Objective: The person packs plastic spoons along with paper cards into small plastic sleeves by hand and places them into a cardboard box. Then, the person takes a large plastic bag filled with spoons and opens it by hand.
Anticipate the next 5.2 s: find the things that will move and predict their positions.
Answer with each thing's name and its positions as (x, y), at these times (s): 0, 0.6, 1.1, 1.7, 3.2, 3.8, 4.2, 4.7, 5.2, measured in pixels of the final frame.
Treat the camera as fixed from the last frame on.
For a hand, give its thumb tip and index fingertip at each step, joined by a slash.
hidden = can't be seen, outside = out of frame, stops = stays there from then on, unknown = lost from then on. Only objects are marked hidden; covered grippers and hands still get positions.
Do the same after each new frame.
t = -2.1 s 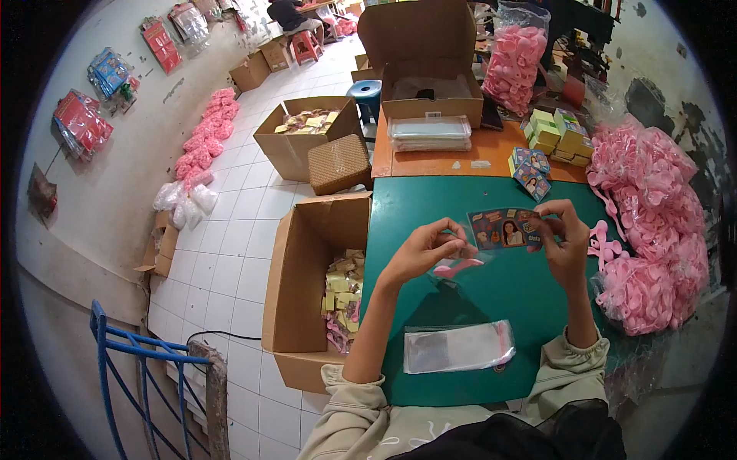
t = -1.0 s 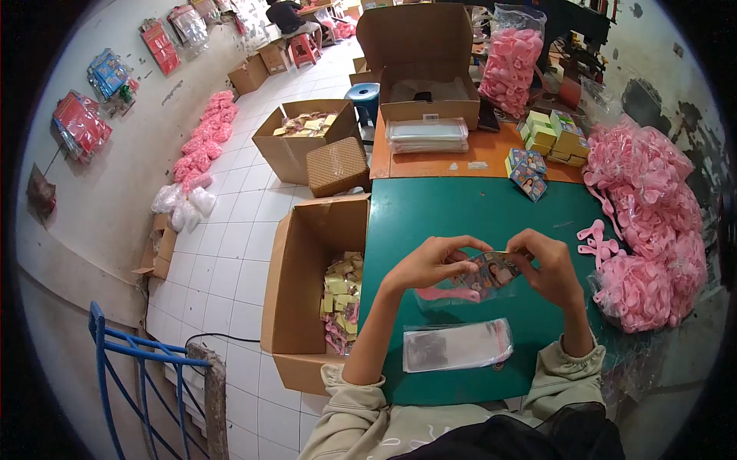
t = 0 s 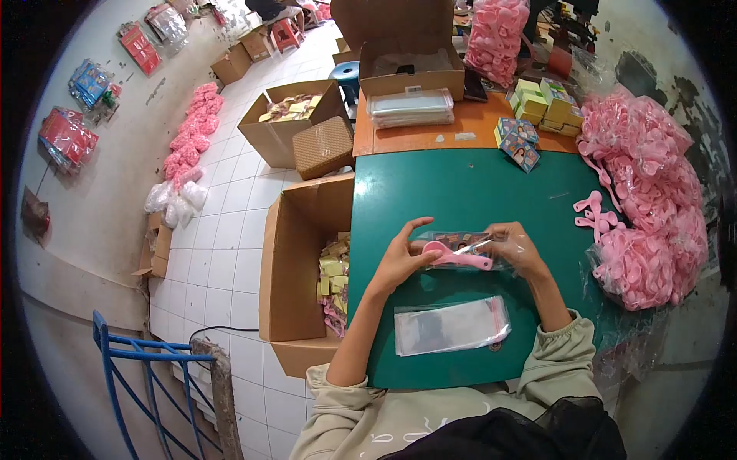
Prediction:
printed card with yellow back: (454, 244) (447, 237) (445, 219) (447, 223) (449, 228) (443, 226) (441, 224) (437, 227) (324, 251)
clear plastic sleeve: (463, 251) (456, 243) (449, 237) (449, 237) (452, 240) (445, 231) (443, 229) (441, 232) (324, 251)
left hand: (440, 252)/(431, 222) (433, 242)/(435, 229) (439, 259)/(427, 235) (434, 260)/(424, 234) (440, 266)/(440, 260) (440, 261)/(435, 259) (437, 259)/(431, 250) (433, 265)/(425, 235) (314, 268)/(304, 250)
right hand: (478, 247)/(487, 249) (484, 254)/(474, 248) (468, 268)/(463, 250) (452, 284)/(451, 273) (473, 265)/(475, 258) (469, 246)/(472, 247) (466, 248)/(461, 235) (473, 250)/(463, 234) (697, 271)/(697, 266)

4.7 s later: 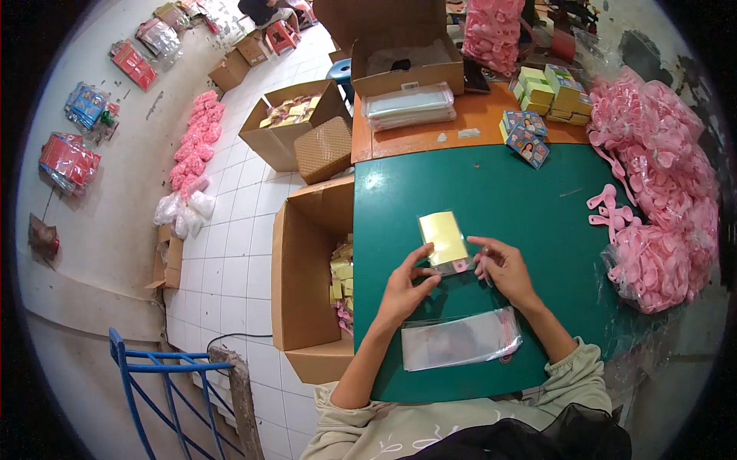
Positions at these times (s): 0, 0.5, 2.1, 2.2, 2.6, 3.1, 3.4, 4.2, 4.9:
printed card with yellow back: (442, 237) (328, 264) hidden hidden hidden hidden hidden hidden hidden
clear plastic sleeve: (446, 243) (328, 264) hidden hidden hidden hidden hidden hidden hidden
pink plastic spoon: hidden hidden (552, 274) (552, 274) (552, 274) (548, 270) (520, 276) (497, 290) (442, 248)
clear plastic sleeve: hidden hidden hidden hidden (467, 339) (461, 335) (464, 318) (465, 303) (453, 220)
left hand: (439, 278)/(429, 246) (319, 283)/(308, 265) (470, 309)/(475, 288) (469, 311)/(474, 290) (475, 309)/(475, 290) (481, 316)/(481, 301) (475, 302)/(470, 287) (471, 296)/(471, 276) (444, 194)/(446, 198)
right hand: (481, 260)/(469, 243) (712, 268)/(713, 263) unknown

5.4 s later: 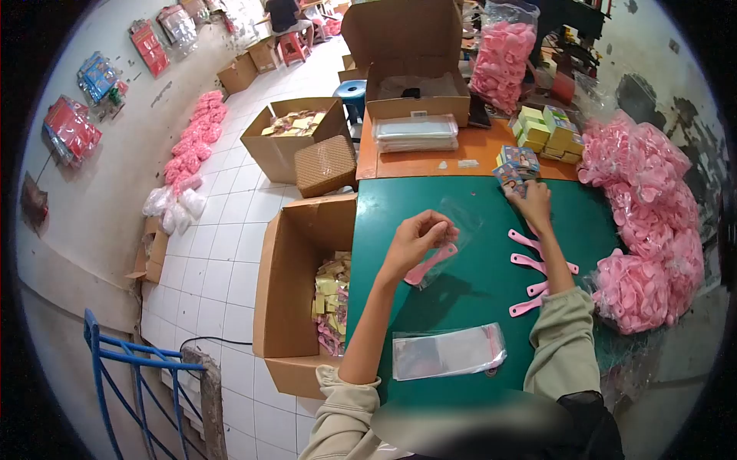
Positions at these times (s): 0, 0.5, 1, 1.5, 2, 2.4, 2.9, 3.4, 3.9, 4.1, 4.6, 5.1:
pink plastic spoon: (431, 263) (416, 267) (421, 272) (429, 277) (428, 272) (431, 267) (436, 262) (440, 260) (440, 258) (443, 255) (430, 266) (445, 256)
clear plastic sleeve: (443, 243) (433, 251) (438, 260) (450, 259) (446, 255) (447, 255) (451, 252) (451, 253) (452, 248) (453, 249) (440, 257) (452, 246)
printed card with yellow back: (510, 178) (471, 222) (466, 251) (488, 252) (478, 245) (484, 250) (489, 247) (488, 249) (485, 241) (485, 241) (481, 247) (472, 235)
left hand: (444, 224)/(450, 225) (436, 235)/(440, 233) (446, 251)/(451, 235) (451, 249)/(459, 234) (448, 248)/(455, 235) (448, 243)/(454, 233) (449, 236)/(450, 231) (454, 241)/(458, 234) (454, 235)/(456, 225) (460, 240)/(462, 229) (447, 233)/(450, 225) (457, 241)/(461, 229)
right hand: (513, 192)/(526, 184) (492, 219)/(481, 205) (482, 250)/(471, 235) (508, 246)/(496, 230) (495, 240)/(486, 224) (500, 242)/(492, 234) (506, 237)/(499, 228) (509, 243)/(499, 235) (507, 235)/(498, 228) (507, 236)/(496, 228) (502, 238)/(496, 233) (493, 234)/(485, 227)

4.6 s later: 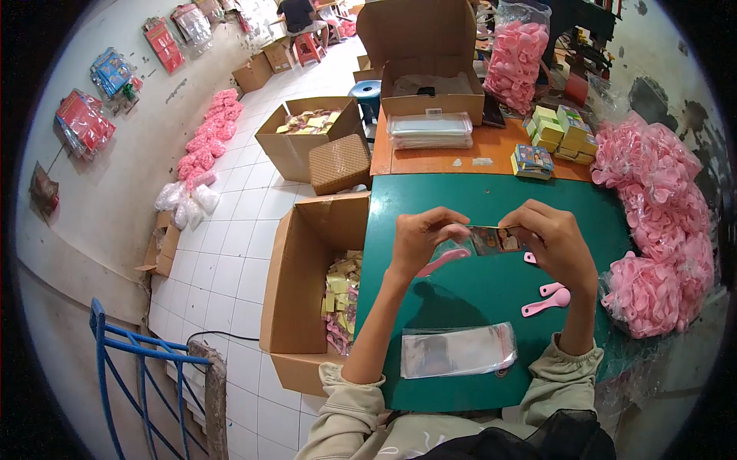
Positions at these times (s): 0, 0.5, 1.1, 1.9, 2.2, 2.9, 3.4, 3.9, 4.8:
pink plastic spoon: (443, 260) (458, 250) (450, 254) (449, 268) (463, 274) hidden hidden hidden (464, 281)
clear plastic sleeve: (454, 251) (466, 239) (467, 242) (458, 261) (465, 267) (442, 269) (440, 262) (439, 271) (452, 278)
printed card with yellow back: (495, 239) (487, 227) (479, 239) (462, 256) (459, 263) (438, 255) (439, 247) (438, 258) (444, 261)
left hand: (461, 227)/(464, 218) (471, 235)/(475, 223) (467, 234)/(469, 211) (425, 263)/(419, 233) (434, 277)/(434, 252) (427, 286)/(414, 261) (436, 301)/(426, 267) (434, 294)/(427, 264) (444, 297)/(453, 291)
right hand: (517, 231)/(510, 225) (507, 226)/(500, 219) (489, 235)/(492, 226) (483, 256)/(494, 257) (481, 258)/(484, 257) (454, 303)/(446, 285) (452, 301)/(450, 290) (442, 318)/(443, 311) (563, 287)/(574, 253)

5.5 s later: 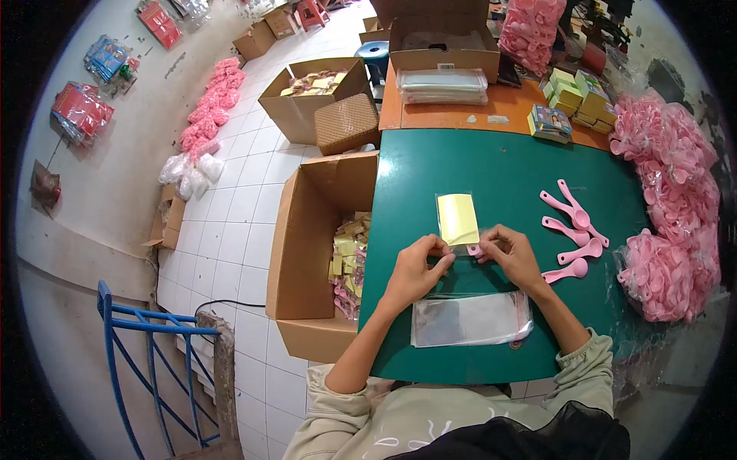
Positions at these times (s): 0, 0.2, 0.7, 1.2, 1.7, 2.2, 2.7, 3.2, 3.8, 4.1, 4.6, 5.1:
pink plastic spoon: hidden hidden (565, 208) (558, 204) (568, 203) (516, 256) (508, 246) (505, 250) (496, 250) (440, 267) (434, 271) (446, 269)
clear plastic sleeve: hidden hidden hidden (474, 317) (489, 294) (476, 291) (468, 278) (470, 281) (478, 251) (453, 236) (455, 240) (471, 255)
left hand: (452, 256)/(445, 253) (451, 252)/(443, 249) (446, 250)/(443, 227) (451, 256)/(444, 236) (488, 288)/(486, 280) (476, 269)/(479, 263) (474, 264)/(475, 268) (475, 265)/(475, 260) (469, 248)/(481, 264) (439, 219)/(461, 231) (434, 223)/(456, 225) (465, 227)/(474, 238)
right hand: (480, 245)/(481, 244) (478, 242)/(483, 241) (478, 242)/(476, 232) (560, 208)/(565, 198) (566, 206)/(567, 187) (521, 238)/(521, 223) (538, 229)/(537, 219) (531, 234)/(532, 224) (521, 233)/(521, 219) (520, 208)/(482, 211) (575, 114)/(578, 121) (536, 225)/(538, 214)

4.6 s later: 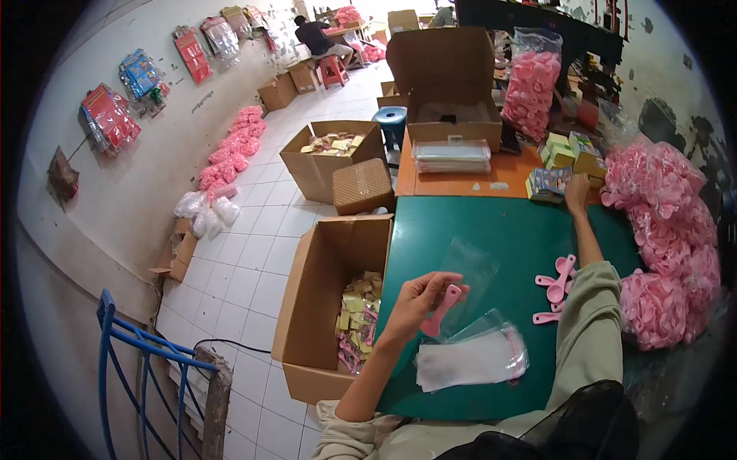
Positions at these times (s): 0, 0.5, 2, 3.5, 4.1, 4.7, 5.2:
pink plastic spoon: (441, 310) (451, 311) hidden (481, 300) (485, 298) (496, 287) (491, 287)
clear plastic sleeve: (458, 287) (472, 300) (488, 275) (475, 290) (478, 291) (487, 283) (479, 272)
printed card with yellow back: hidden (508, 278) (485, 257) (477, 275) (478, 275) (482, 267) (478, 267)
left hand: (441, 274)/(459, 277) (467, 278)/(475, 288) (456, 292)/(451, 271) (461, 302)/(462, 279) (467, 299)/(477, 294) (465, 298)/(462, 290) (469, 300)/(465, 292)
right hand: (568, 174)/(571, 180) (526, 273)/(527, 264) (490, 308)/(484, 287) (566, 325)/(569, 317) (497, 323)/(499, 300) (498, 299)/(505, 291) (497, 289)/(499, 289)

